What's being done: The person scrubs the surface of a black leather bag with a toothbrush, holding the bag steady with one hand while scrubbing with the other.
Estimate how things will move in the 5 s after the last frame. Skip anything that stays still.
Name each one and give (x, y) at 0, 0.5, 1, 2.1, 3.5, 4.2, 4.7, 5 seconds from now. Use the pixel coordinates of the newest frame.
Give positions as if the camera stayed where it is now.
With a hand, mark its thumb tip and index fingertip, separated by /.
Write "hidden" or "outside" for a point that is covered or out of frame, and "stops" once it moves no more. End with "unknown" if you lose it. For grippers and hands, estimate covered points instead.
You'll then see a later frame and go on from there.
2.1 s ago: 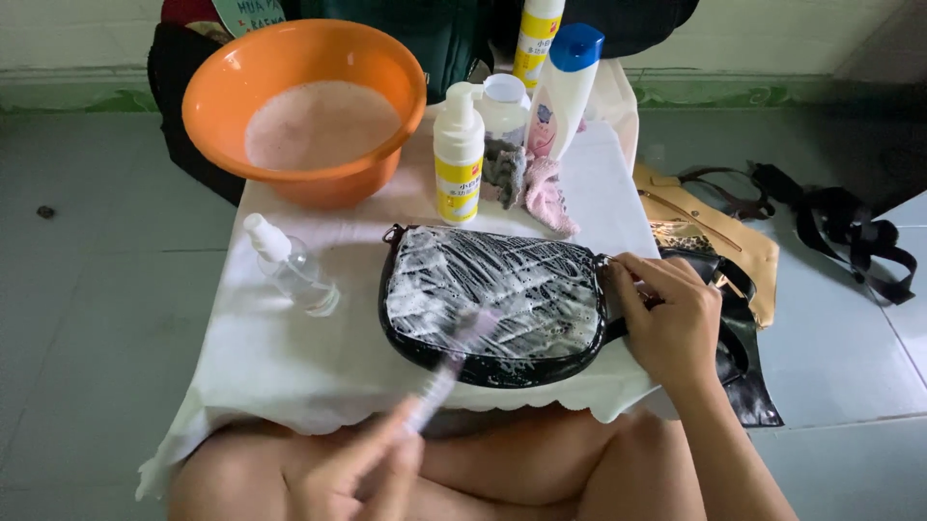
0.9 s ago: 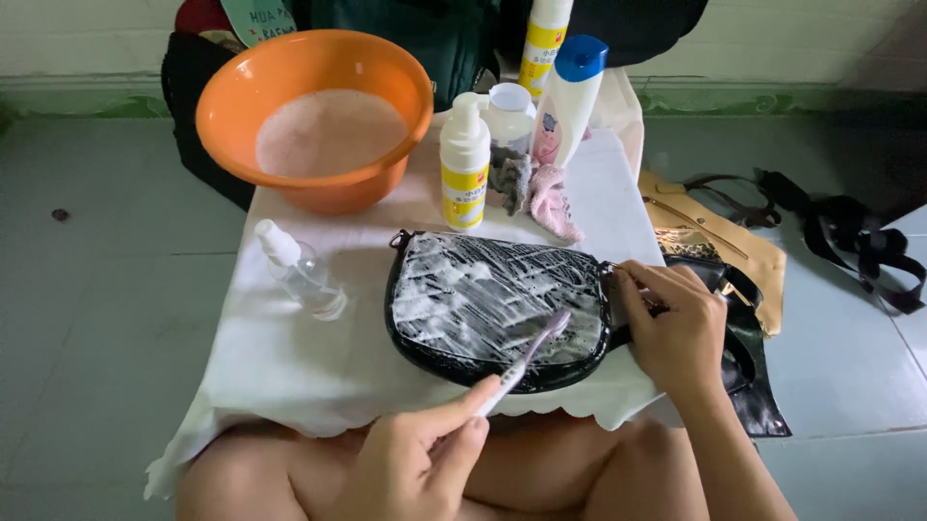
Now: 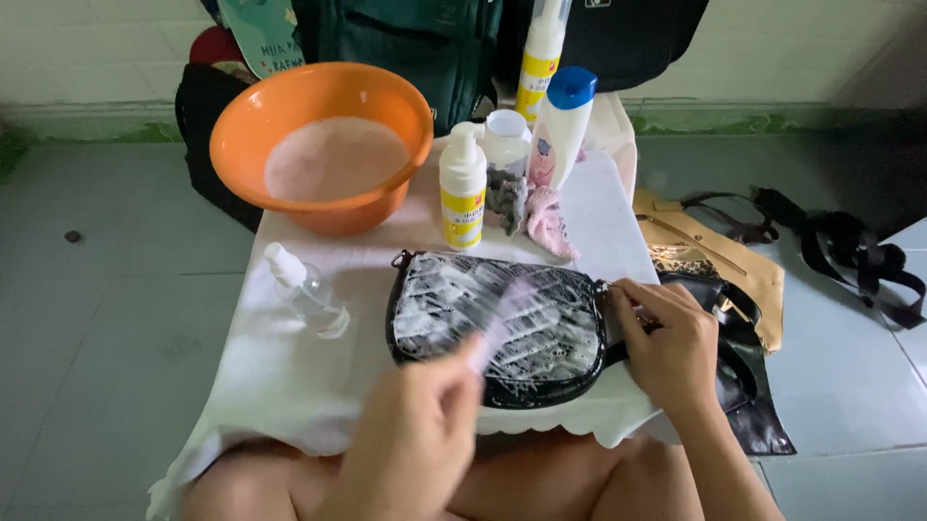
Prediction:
white and purple toothbrush: (487, 347) (528, 344) (518, 318) (373, 411) (379, 365) (378, 342) (367, 314) (374, 329)
left hand: (474, 388)/(485, 374) (507, 375)/(523, 350) (497, 346)/(514, 322) (332, 469)/(351, 430) (346, 399)/(373, 369) (356, 374)/(379, 339) (348, 340)/(370, 310) (352, 358)/(379, 329)

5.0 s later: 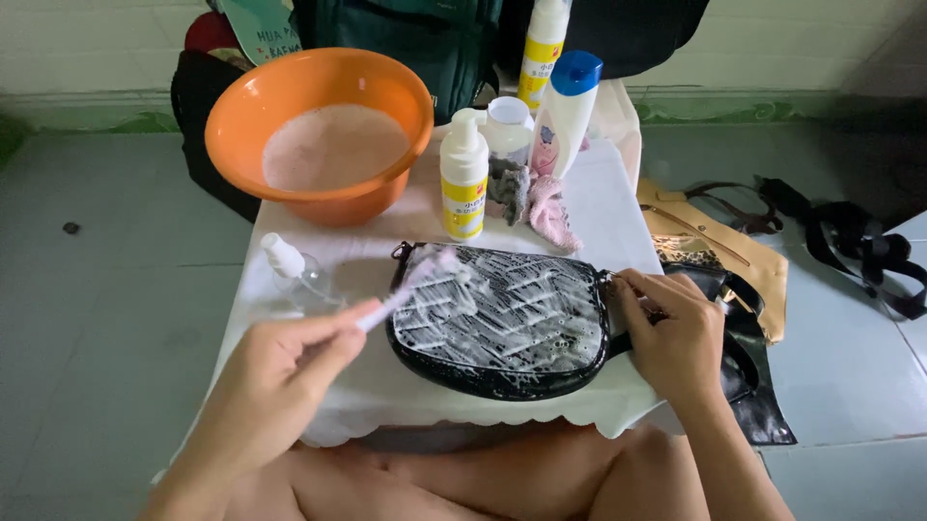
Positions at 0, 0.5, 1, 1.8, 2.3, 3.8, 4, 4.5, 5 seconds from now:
white and purple toothbrush: (377, 316) (396, 328) (405, 314) (410, 282) (450, 292) (512, 297) (525, 316) (506, 315) (485, 346)
left hand: (355, 345)/(382, 316) (367, 348)/(399, 324) (380, 334)/(409, 312) (393, 298)/(410, 273) (433, 303)/(455, 288) (486, 302)/(506, 288) (494, 316)/(517, 304) (472, 321)/(497, 312) (444, 354)/(473, 346)

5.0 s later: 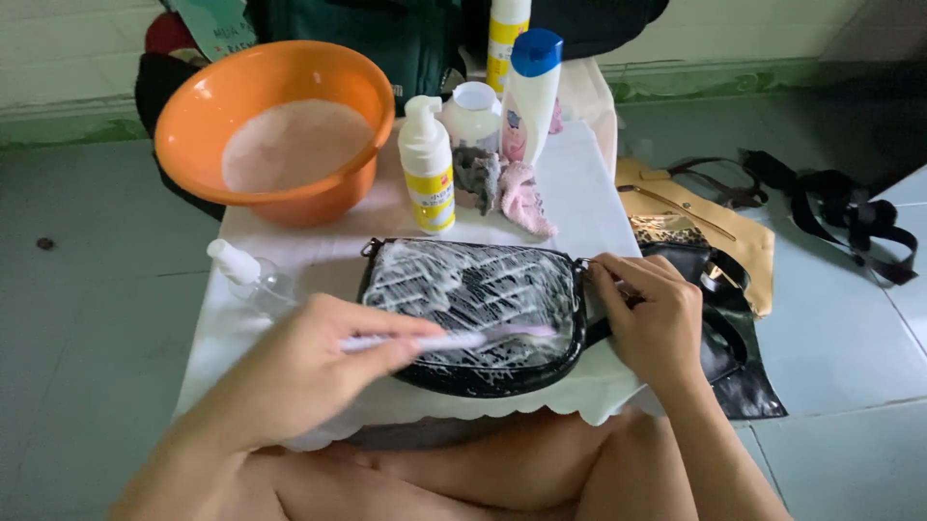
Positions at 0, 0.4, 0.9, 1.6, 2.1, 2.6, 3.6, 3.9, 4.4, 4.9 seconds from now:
white and purple toothbrush: (452, 340) (422, 361) (410, 360) (370, 377) (314, 373) (316, 398) (357, 406) (353, 384) (476, 393) (512, 390)
left hand: (409, 352)/(440, 341) (385, 383)/(416, 360) (371, 382)/(402, 361) (326, 413)/(357, 375) (276, 422)/(299, 380) (271, 455)/(298, 409) (312, 455)/(338, 416) (323, 439)/(338, 410) (476, 464)/(447, 448) (466, 478)/(425, 427)
right hand: (601, 273)/(597, 259) (601, 274)/(597, 258) (601, 272)/(599, 256) (599, 272)/(598, 257) (599, 271)/(597, 256) (597, 272)/(596, 257) (597, 273)/(597, 258) (603, 272)/(600, 259) (515, 468)/(500, 453) (539, 450)/(529, 439)

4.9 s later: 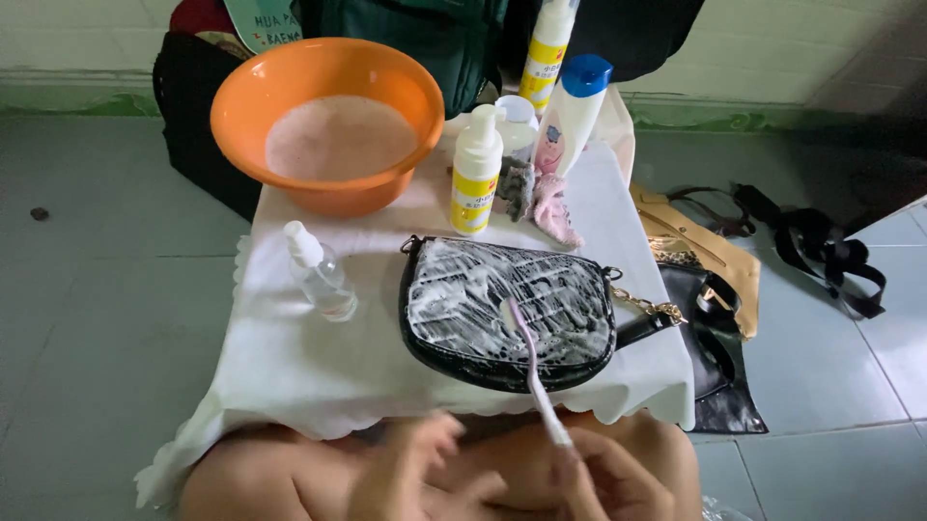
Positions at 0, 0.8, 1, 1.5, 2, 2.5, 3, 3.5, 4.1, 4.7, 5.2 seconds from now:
white and purple toothbrush: (542, 399) (542, 435) (584, 415) (586, 417) (618, 401) (586, 394) (578, 368) (606, 342) (561, 346) (573, 302) (641, 306)
black quilted leather bag with chain strap: (508, 313) (516, 308) (521, 309) (521, 308) (527, 309) (529, 307) (524, 310) (526, 310) (527, 307) stops
left hand: (491, 484)/(456, 430) (527, 383)/(416, 319) (524, 384)/(417, 321) (521, 383)/(415, 320) (460, 374)/(420, 296) (473, 377)/(419, 292) (476, 383)/(422, 270) (478, 379)/(424, 273) (478, 378)/(427, 270) (478, 375)/(427, 264) (477, 370)/(432, 264)
right hand: (567, 460)/(556, 449) (568, 498)/(603, 407) (599, 453)/(600, 418) (612, 480)/(602, 447) (656, 459)/(647, 407) (625, 453)/(609, 411) (614, 426)/(607, 384) (626, 385)/(624, 356) (593, 387)/(581, 340) (584, 338)/(580, 308) (665, 351)/(643, 310)

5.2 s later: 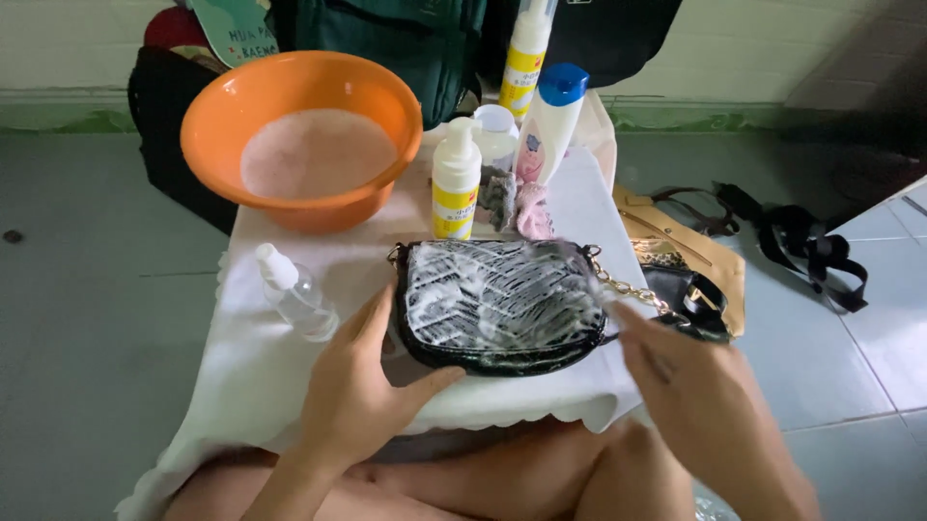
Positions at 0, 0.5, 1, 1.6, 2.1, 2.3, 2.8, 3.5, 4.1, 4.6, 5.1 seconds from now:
white and purple toothbrush: (611, 307) (608, 346) (590, 301) (508, 349) (499, 386) (513, 381) (528, 405) (550, 389) (560, 365) (544, 352) (507, 373)
right hand: (635, 349)/(613, 310) (647, 389)/(616, 351) (618, 339)/(600, 312) (538, 410)/(523, 364) (543, 447)/(517, 398) (552, 457)/(531, 404) (567, 459)/(546, 411) (593, 451)/(572, 405) (590, 427)/(578, 376) (574, 418)/(559, 369) (558, 443)/(524, 386)

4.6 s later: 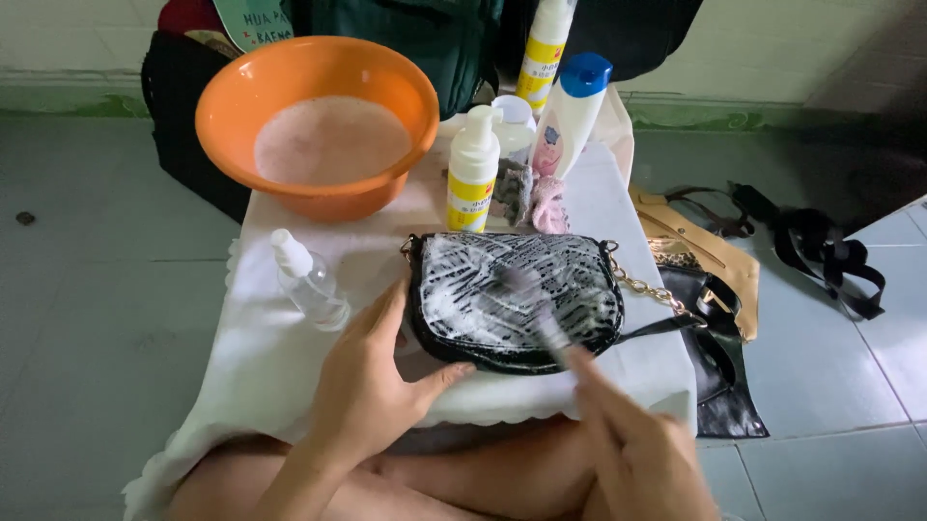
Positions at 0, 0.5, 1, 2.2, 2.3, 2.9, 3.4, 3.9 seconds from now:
white and purple toothbrush: (561, 344) (522, 364) (531, 397) (499, 370) (524, 350) (531, 383) (535, 368) (553, 373)
right hand: (589, 412)/(575, 363) (572, 437)/(539, 378) (574, 454)/(550, 406) (538, 430)/(519, 385) (552, 415)/(542, 365) (567, 441)/(552, 391) (570, 429)/(555, 381) (599, 460)/(569, 406)

